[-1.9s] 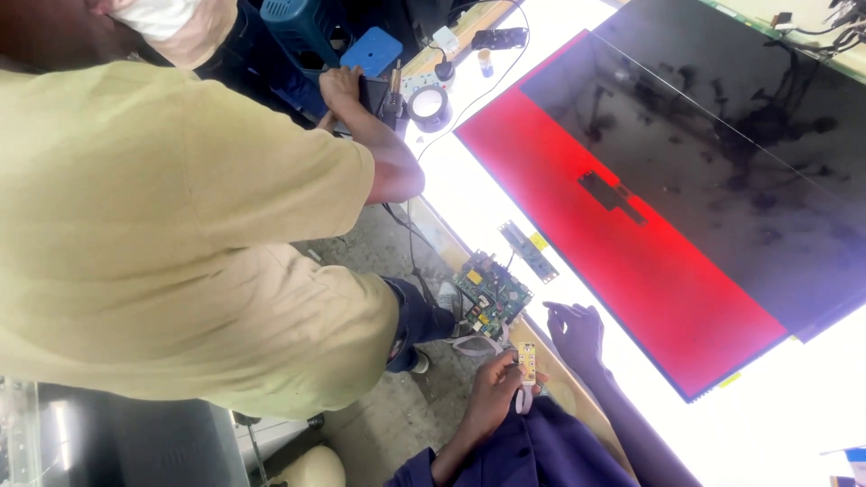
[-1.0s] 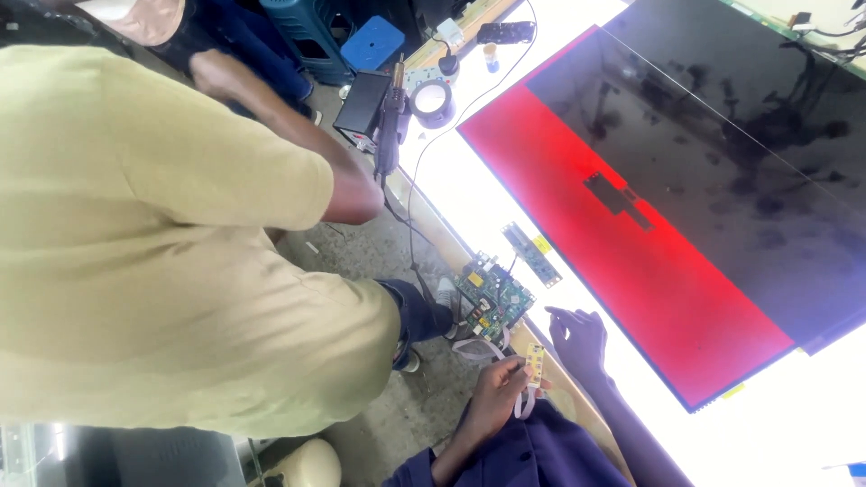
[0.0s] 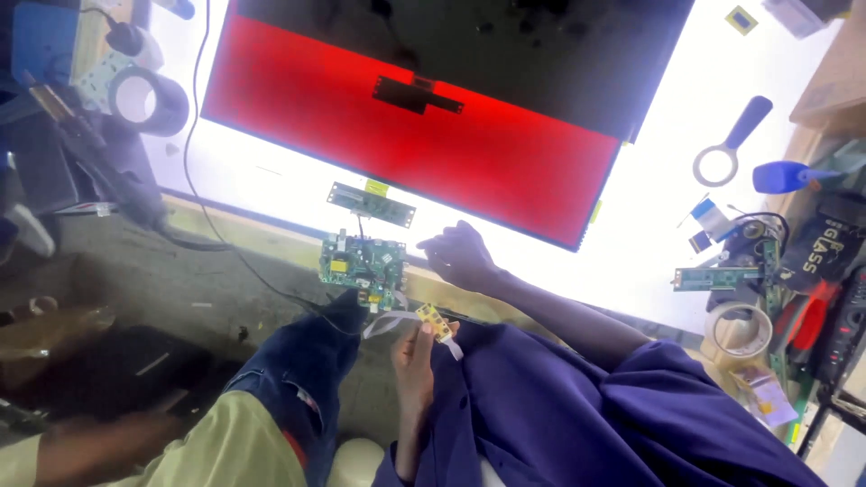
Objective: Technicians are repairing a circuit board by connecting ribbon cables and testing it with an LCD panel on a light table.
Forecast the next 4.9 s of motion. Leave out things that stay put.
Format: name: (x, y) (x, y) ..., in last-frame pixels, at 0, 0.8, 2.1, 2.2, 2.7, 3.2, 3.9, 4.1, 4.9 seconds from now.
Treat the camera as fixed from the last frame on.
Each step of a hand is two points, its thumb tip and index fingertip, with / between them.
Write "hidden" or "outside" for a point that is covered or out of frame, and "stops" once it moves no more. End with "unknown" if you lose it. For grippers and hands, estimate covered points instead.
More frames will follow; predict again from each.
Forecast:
small yellow button board with ribbon cable: (434, 322) (440, 326) (437, 336) (436, 336) (434, 344) (433, 351) (441, 339) (441, 337) (436, 326)
left hand: (429, 324)/(452, 324) (441, 330)/(457, 329) (433, 337)/(447, 337) (433, 338)/(447, 342) (431, 344)/(424, 376) (433, 348)/(420, 385) (439, 340)/(430, 370) (439, 335)/(430, 368) (435, 325)/(425, 358)
right hand: (434, 245)/(420, 253) (434, 248)/(423, 253) (487, 254)/(489, 222) (481, 266)/(476, 235) (468, 288)/(455, 265) stops

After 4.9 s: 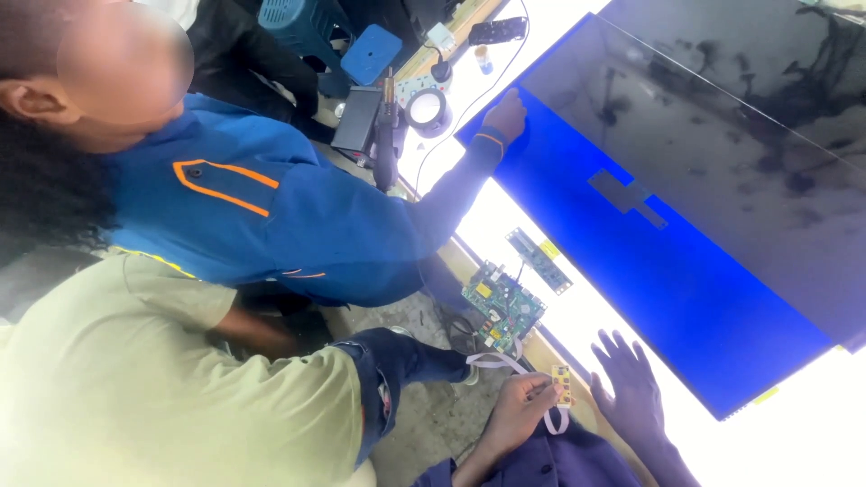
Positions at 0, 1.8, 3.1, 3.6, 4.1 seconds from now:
left hand: (560, 384)/(536, 405) (561, 389)/(562, 385) (557, 388)/(557, 393) (557, 390)/(547, 400) (561, 392)/(555, 398)

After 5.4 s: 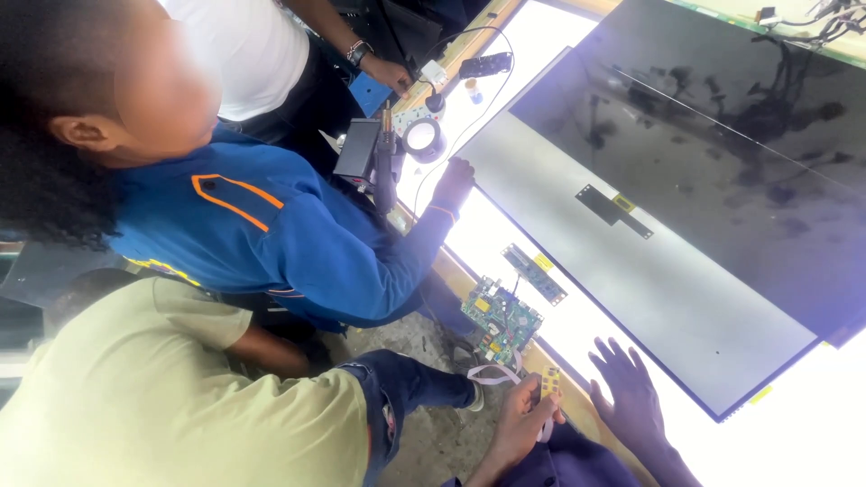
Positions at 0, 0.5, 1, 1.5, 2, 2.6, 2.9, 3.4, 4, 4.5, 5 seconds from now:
small yellow button board with ribbon cable: (551, 387) (551, 386) (551, 387) (550, 387) (557, 369) (575, 356) (576, 351) (579, 352) stops
left hand: (557, 393)/(553, 405) (558, 389)/(551, 409) (557, 394)/(554, 406) (558, 398)/(560, 404) (562, 397)/(565, 375) (577, 368)/(579, 370) (579, 363)/(577, 370) (579, 365)/(569, 383) (581, 370)/(577, 384) (583, 370)/(579, 383) (585, 369)/(582, 374)

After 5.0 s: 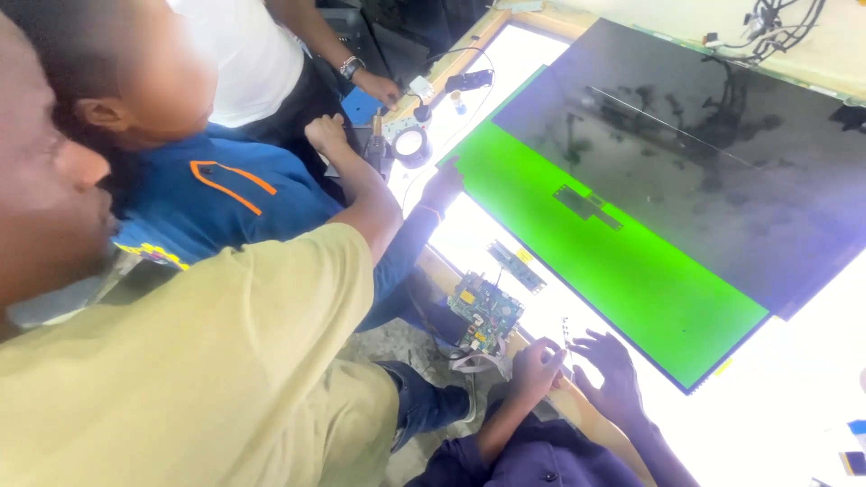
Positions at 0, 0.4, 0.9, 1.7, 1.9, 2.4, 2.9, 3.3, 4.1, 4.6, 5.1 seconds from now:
right hand: (576, 364)/(572, 347) (577, 363)/(571, 346) (575, 361)/(569, 347) (574, 360)/(571, 344) (574, 359)/(573, 344) (582, 358)/(582, 346) (668, 349)/(684, 325) (616, 373)/(624, 345) (591, 386)/(595, 352) stops

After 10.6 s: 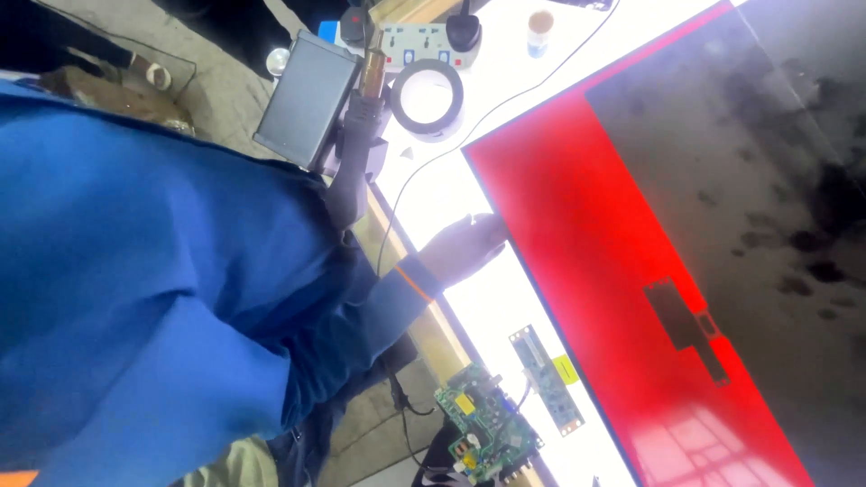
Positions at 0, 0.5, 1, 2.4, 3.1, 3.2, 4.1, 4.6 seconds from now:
small yellow button board with ribbon cable: (595, 482) (605, 486) outside outside stops
left hand: (536, 383)/(539, 375) (478, 210)/(482, 209) outside outside outside outside outside outside

